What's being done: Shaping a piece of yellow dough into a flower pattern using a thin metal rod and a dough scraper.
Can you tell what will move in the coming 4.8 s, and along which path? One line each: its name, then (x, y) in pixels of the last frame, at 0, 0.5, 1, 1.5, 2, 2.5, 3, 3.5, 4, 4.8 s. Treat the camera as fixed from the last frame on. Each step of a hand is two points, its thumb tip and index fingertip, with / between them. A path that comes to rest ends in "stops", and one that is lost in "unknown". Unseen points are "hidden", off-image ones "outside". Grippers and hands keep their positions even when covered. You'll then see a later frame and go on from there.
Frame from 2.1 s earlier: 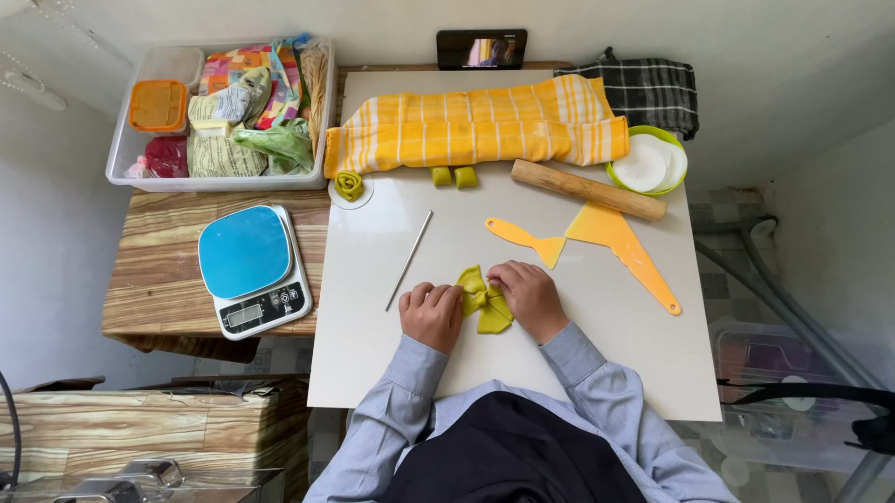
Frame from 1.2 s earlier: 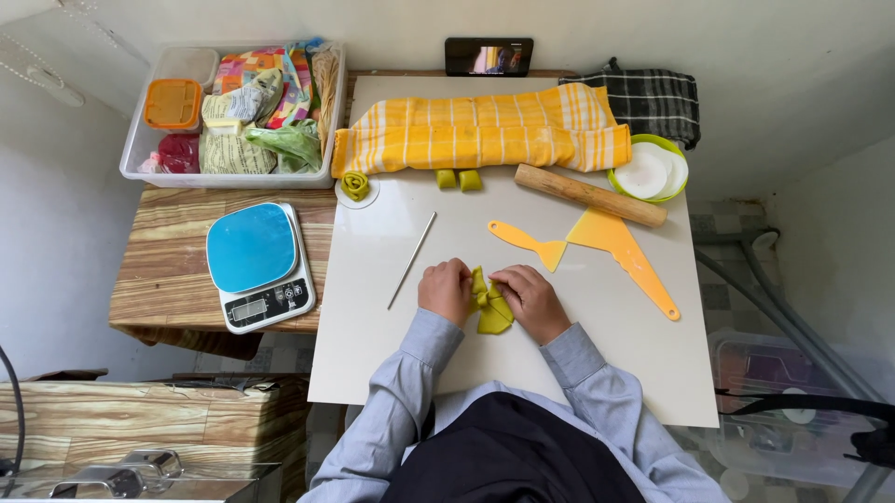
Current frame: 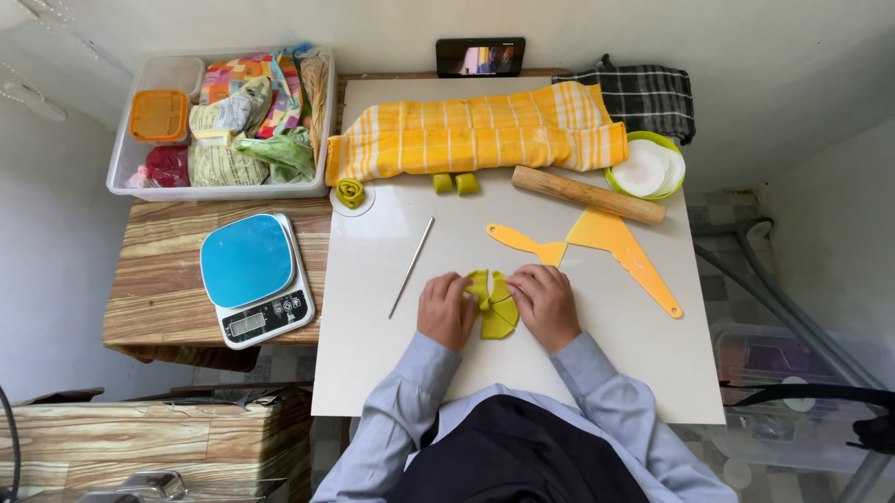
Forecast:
left hand: (473, 296)/(469, 285) (502, 353)/(491, 333) (494, 333)/(487, 334) (490, 322)/(484, 319) (485, 322)/(485, 317) (484, 333)/(483, 328) (487, 339)/(485, 329) (485, 339)/(481, 333) (484, 338)/(481, 334) (493, 329)/(487, 325)
right hand: (509, 286)/(508, 283) (504, 336)/(504, 330) (500, 335)/(503, 326) (493, 322)/(493, 311) (499, 322)/(496, 317) (502, 336)/(503, 333) (525, 304)/(529, 292) (514, 306)/(518, 299) (514, 305)/(521, 305) (507, 304)/(504, 295)

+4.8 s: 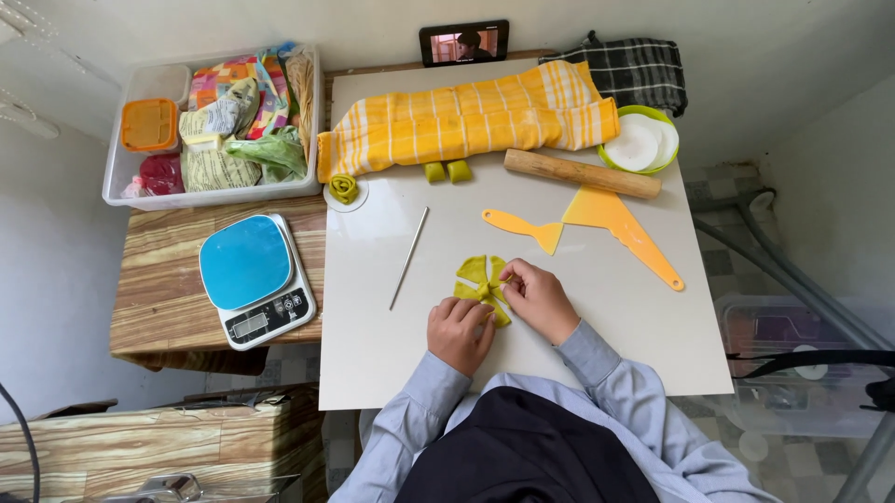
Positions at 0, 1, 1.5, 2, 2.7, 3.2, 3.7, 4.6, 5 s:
left hand: (494, 315)/(489, 311) (501, 306)/(494, 305) (503, 306)/(495, 304) (505, 310)/(495, 305) (501, 305)/(494, 307) (503, 306)/(492, 302) (503, 305)/(496, 306) (502, 303)/(498, 304) (512, 309)/(498, 301)
right hand: (508, 289)/(504, 281) (519, 288)/(509, 278) (518, 282)/(513, 287) (513, 290)/(514, 294) (507, 300)/(506, 295) (509, 295)/(511, 299) (508, 296)/(508, 293) (508, 295)/(509, 287) (512, 292)/(513, 296)

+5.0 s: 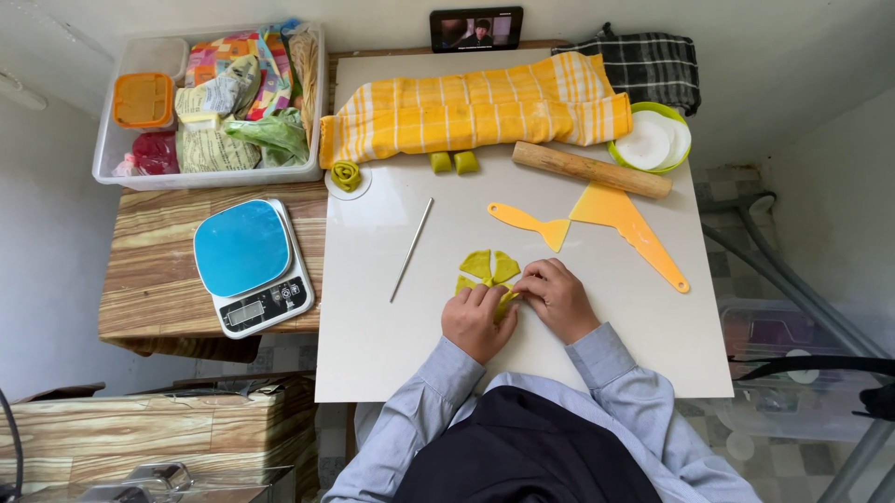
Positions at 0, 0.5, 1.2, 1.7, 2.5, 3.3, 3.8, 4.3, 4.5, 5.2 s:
left hand: (518, 306)/(503, 296) (508, 295)/(501, 298) (507, 304)/(498, 301) (505, 301)/(498, 300) (492, 298)/(486, 293) (477, 298)/(473, 295) (477, 295)/(475, 291) (479, 291)/(477, 287) (478, 292)/(474, 288) (488, 293)/(475, 288)
right hand: (517, 287)/(518, 291) (515, 287)/(518, 287) (518, 284)/(519, 286) (514, 288)/(517, 289) (513, 285)/(507, 284) (507, 283)/(506, 281) (504, 279)/(509, 283) (501, 280)/(506, 282) (499, 284)/(504, 282) (500, 287)/(499, 279)

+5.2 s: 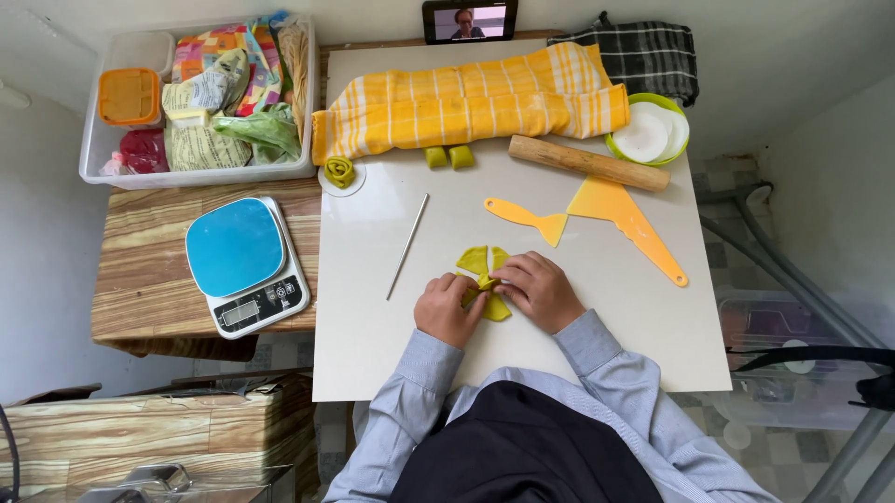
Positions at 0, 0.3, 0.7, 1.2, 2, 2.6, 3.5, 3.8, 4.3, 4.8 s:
left hand: (485, 291)/(472, 287) (484, 292)/(473, 288) (485, 291)/(473, 288) (486, 293)/(473, 288) (480, 291)/(475, 288) (481, 290)/(475, 289) (479, 292)/(475, 290) (474, 289)/(472, 283) (468, 262)/(467, 253) (470, 259)/(466, 252)
right hand: (496, 285)/(496, 278) (504, 279)/(501, 276) (502, 280)/(500, 277) (498, 280)/(496, 271) (500, 280)/(499, 277) (498, 283)/(498, 275) (501, 283)/(504, 270) (509, 273)/(508, 266) (511, 262)/(510, 251) (501, 256)/(500, 247)

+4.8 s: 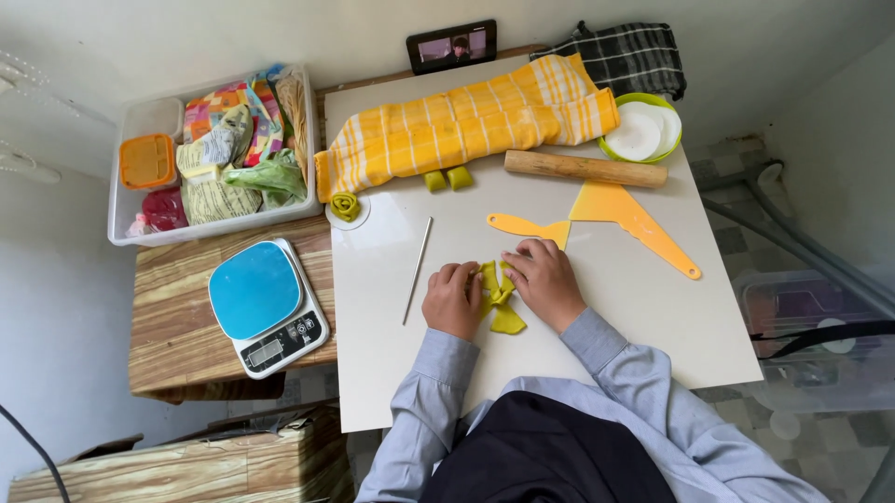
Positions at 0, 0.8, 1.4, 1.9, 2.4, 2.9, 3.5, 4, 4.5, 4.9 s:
thin metal rod: (418, 270) (418, 270) (418, 270) (418, 270) (418, 270) (418, 270) (420, 267) (438, 265) (516, 329) (483, 275)
left hand: (477, 275)/(473, 268) (482, 267)/(480, 267) (474, 266)/(475, 261) (473, 267)/(474, 259) (482, 272)/(480, 266) (482, 275)/(482, 266) (425, 279)/(404, 259) (430, 280)/(427, 282) (494, 339)/(495, 336) (438, 287)/(442, 287)
right hand: (507, 269)/(505, 259) (499, 273)/(495, 270) (505, 273)/(492, 260) (512, 274)/(507, 268) (510, 274)/(512, 255) (508, 265)/(511, 268) (515, 261)/(517, 256) (522, 261)/(523, 253) (549, 316)/(550, 315) (517, 266)/(515, 260)

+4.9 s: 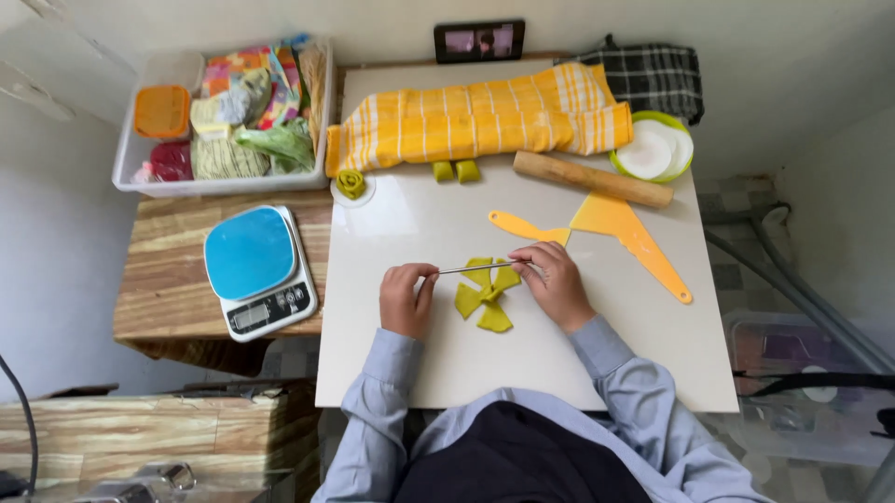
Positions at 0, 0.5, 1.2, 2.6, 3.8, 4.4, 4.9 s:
thin metal rod: (477, 268) (508, 247) (497, 257) (498, 254) (494, 249) (493, 252) (496, 268)
left hand: (431, 273)/(435, 273) (446, 271)/(446, 268) (465, 281)/(459, 280) (467, 282)/(458, 282) (458, 272)/(451, 276) (454, 265)/(450, 267) (466, 270)/(462, 270)
right hand: (512, 262)/(511, 256) (501, 252)/(484, 231) (479, 264)/(483, 264) (479, 261)/(493, 260) (476, 255)/(493, 243) (514, 244)/(520, 241) (516, 267)/(523, 268)

